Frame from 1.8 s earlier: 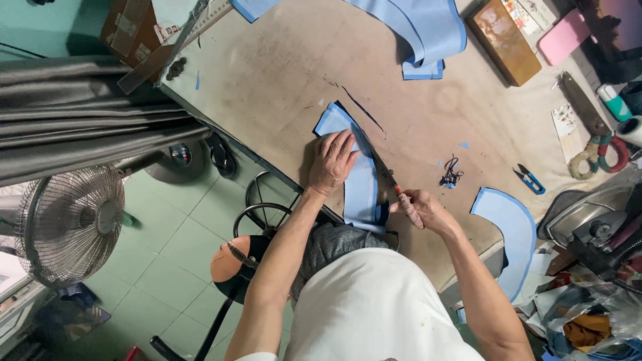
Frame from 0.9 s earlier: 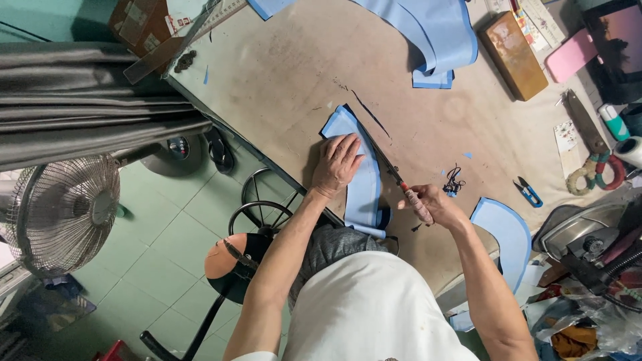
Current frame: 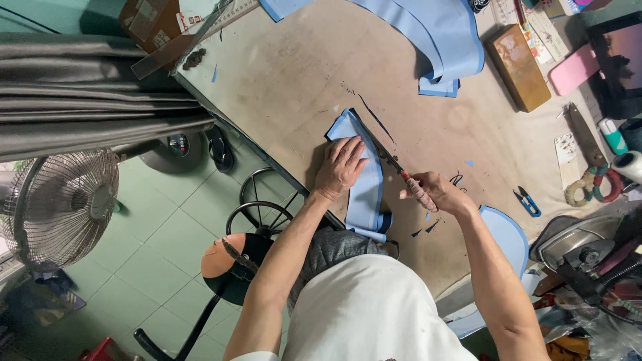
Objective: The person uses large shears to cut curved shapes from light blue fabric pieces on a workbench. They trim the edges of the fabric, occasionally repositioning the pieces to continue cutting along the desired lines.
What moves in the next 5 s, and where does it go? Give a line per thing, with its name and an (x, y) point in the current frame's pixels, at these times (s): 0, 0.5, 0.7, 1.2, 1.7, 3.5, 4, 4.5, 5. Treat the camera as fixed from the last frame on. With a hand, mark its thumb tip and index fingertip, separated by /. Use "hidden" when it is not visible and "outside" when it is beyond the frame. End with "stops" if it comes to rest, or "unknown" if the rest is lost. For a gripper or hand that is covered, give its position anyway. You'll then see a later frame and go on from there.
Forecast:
large shears with wrapped red handles: (395, 164) (396, 162) (395, 159) (387, 192) (371, 190) (434, 186) (442, 195) (442, 195) (439, 189)
curved light blue fabric piece: (368, 174) (368, 173) (369, 174) (365, 173) (365, 172) (370, 187) (373, 195) (375, 149) (362, 135)
left hand: (368, 159)/(363, 144) (368, 158)/(363, 143) (368, 158)/(364, 143) (335, 117)/(327, 111) (333, 130)/(329, 106) (358, 156)/(365, 145) (365, 176)/(369, 169) (303, 129)/(290, 119) (323, 131)/(329, 123)
right hand: (403, 183)/(403, 193) (401, 180)/(401, 189) (402, 179)/(402, 187) (402, 216)/(402, 224) (386, 205)/(399, 215) (422, 220)/(431, 219) (429, 234)/(440, 223) (397, 218)/(402, 212) (424, 217)/(438, 217)

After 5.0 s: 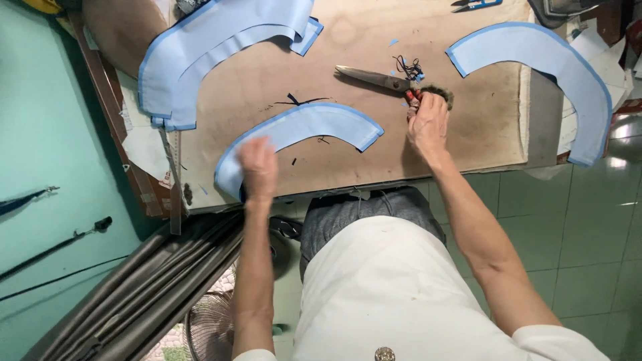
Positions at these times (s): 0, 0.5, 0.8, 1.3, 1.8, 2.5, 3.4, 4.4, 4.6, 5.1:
large shears with wrapped red handles: (397, 85) (435, 149) (414, 181) (405, 180) (405, 178) (405, 177) (447, 69) (536, 51) stops
curved light blue fabric piece: (297, 122) (292, 125) (293, 124) (292, 125) (291, 125) (288, 126) (298, 124) (454, 146) (551, 114) (584, 57)
left hand: (274, 148)/(270, 141) (366, 140)/(356, 129) (364, 139)/(356, 129) (365, 140)/(356, 129) (366, 140)/(356, 129) (365, 139)/(356, 128) (267, 143)/(251, 135) (389, 145)/(385, 146) (477, 82)/(491, 84) (374, 78)/(376, 65)
right hand: (414, 113)/(421, 101) (442, 172)/(451, 186) (437, 194)/(437, 204) (417, 196)/(423, 208) (416, 196)/(420, 208) (420, 191)/(425, 204) (436, 110)/(445, 106) (528, 158)/(511, 159) (622, 147)/(603, 141) (494, 127)/(497, 116)

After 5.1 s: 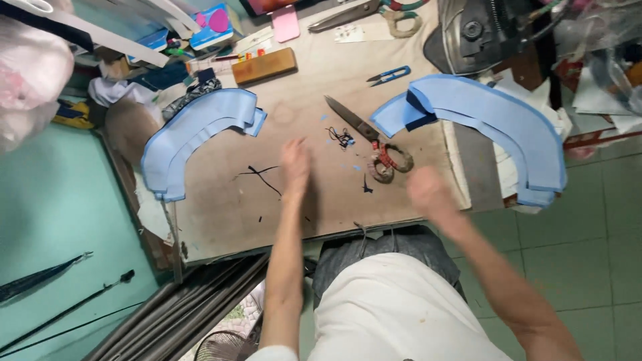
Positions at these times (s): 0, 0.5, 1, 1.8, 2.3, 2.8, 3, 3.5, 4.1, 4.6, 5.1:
large shears with wrapped red handles: (370, 135) (364, 136) (379, 122) stops
curved light blue fabric piece: (189, 121) (189, 121) (189, 121) (189, 121) (189, 121) (189, 121) (190, 128) (200, 158) (297, 175) (276, 180) (258, 187)
thin dark fabric trimmings: (259, 174) (272, 181) (340, 154) stops
left hand: (305, 147)/(304, 137) (268, 176)/(270, 173) (268, 192)/(268, 182) (278, 198)/(281, 198) (267, 212)/(264, 209) (294, 174)/(289, 161) (290, 194)/(293, 186) (219, 191)/(232, 186) (233, 195)/(222, 194) (214, 218)/(202, 217) (306, 192)/(301, 181)
right hand: (421, 176)/(423, 166) (390, 164)/(394, 152) (326, 203)/(358, 181) (316, 210)/(296, 201) (319, 219)/(305, 198) (270, 114)/(277, 100) (254, 103)/(262, 79) (256, 165)/(264, 148) (351, 193)/(363, 189) (337, 192)/(345, 190) (314, 174)/(314, 172)

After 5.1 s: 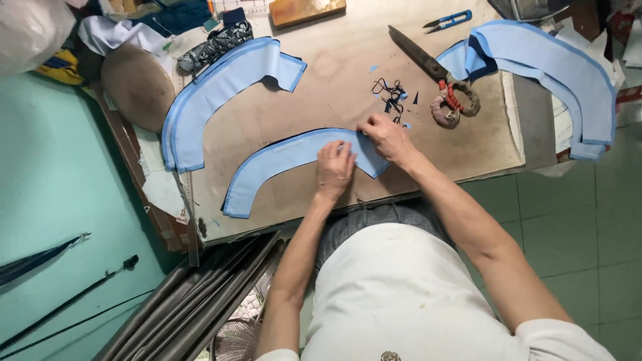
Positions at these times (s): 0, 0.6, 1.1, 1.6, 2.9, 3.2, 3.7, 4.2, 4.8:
large shears with wrapped red handles: (439, 74) (442, 69) (439, 85) (443, 202) (431, 187) (430, 186) (427, 182) (427, 181) (422, 177)
curved light blue fabric piece: (299, 150) (314, 140) (314, 142) (297, 145) (298, 144) (296, 145) stops
left hand: (353, 154)/(348, 143) (389, 163)/(390, 149) (389, 169)/(391, 159) (383, 158)/(378, 151) (385, 157)/(378, 150) (385, 157)/(378, 150) (385, 158)/(374, 147) stops
right hand: (366, 133)/(366, 130) (444, 99)/(449, 80) (448, 118)/(458, 110) (457, 213)/(457, 223) (441, 204)/(442, 216) (441, 205)/(443, 217) (439, 201)/(443, 213) (439, 198)/(441, 210) (433, 197)/(439, 206)

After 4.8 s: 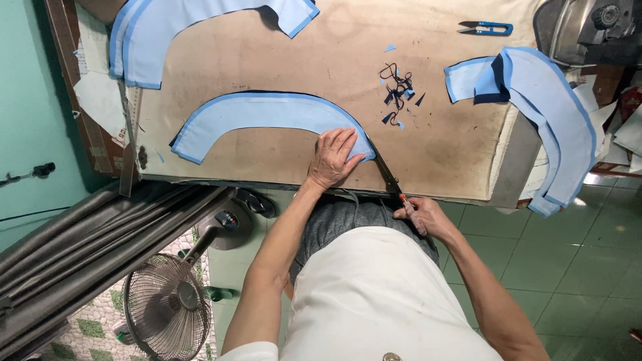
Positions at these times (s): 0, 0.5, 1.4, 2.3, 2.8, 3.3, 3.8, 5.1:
large shears with wrapped red handles: (394, 186) (393, 181) (393, 172) (393, 160) (391, 156) (390, 153) (389, 144) (382, 128)
curved light blue fabric piece: (273, 110) (271, 109) (270, 109) (271, 110) (269, 109) (268, 109) (264, 108) (258, 107)
left hand: (366, 154)/(356, 135) (365, 154)/(356, 134) (364, 153)/(353, 132) (346, 125)/(339, 114) (344, 124)/(334, 113) (342, 123)/(330, 112) (340, 122)/(326, 110) (315, 112)/(304, 104)
right hand: (396, 207)/(398, 217) (395, 196)/(391, 205) (397, 188)/(394, 198) (400, 179)/(399, 190) (400, 175)/(402, 188) (399, 169)/(401, 181) (398, 162)/(400, 174) (394, 144)/(403, 154)

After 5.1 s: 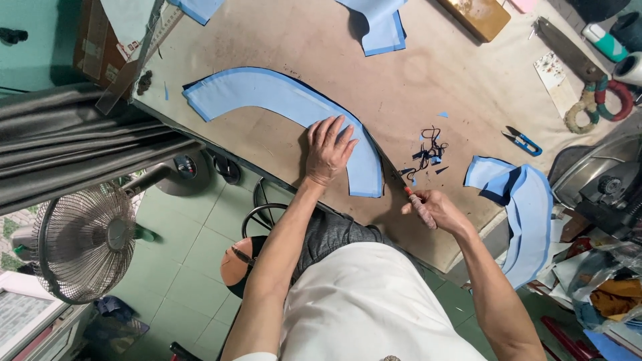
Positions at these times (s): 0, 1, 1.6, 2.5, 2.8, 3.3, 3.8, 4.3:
large shears with wrapped red handles: (400, 178) (399, 163) (400, 156) (396, 144) (394, 144) (388, 140) (384, 137) (379, 132)
curved light blue fabric piece: (306, 106) (300, 105) (301, 104) (294, 97) stops
left hand: (357, 140)/(351, 127) (355, 139)/(346, 124) (355, 138)/(342, 121) (328, 119)/(320, 105) (329, 118)/(321, 106) (327, 116)/(315, 103) stops
right hand: (404, 198)/(407, 210) (410, 187)/(414, 196) (412, 178)/(410, 182) (410, 168)/(413, 171) (407, 165)/(407, 165) (405, 162)/(410, 171) (399, 161)/(401, 167) (395, 155)/(398, 160)

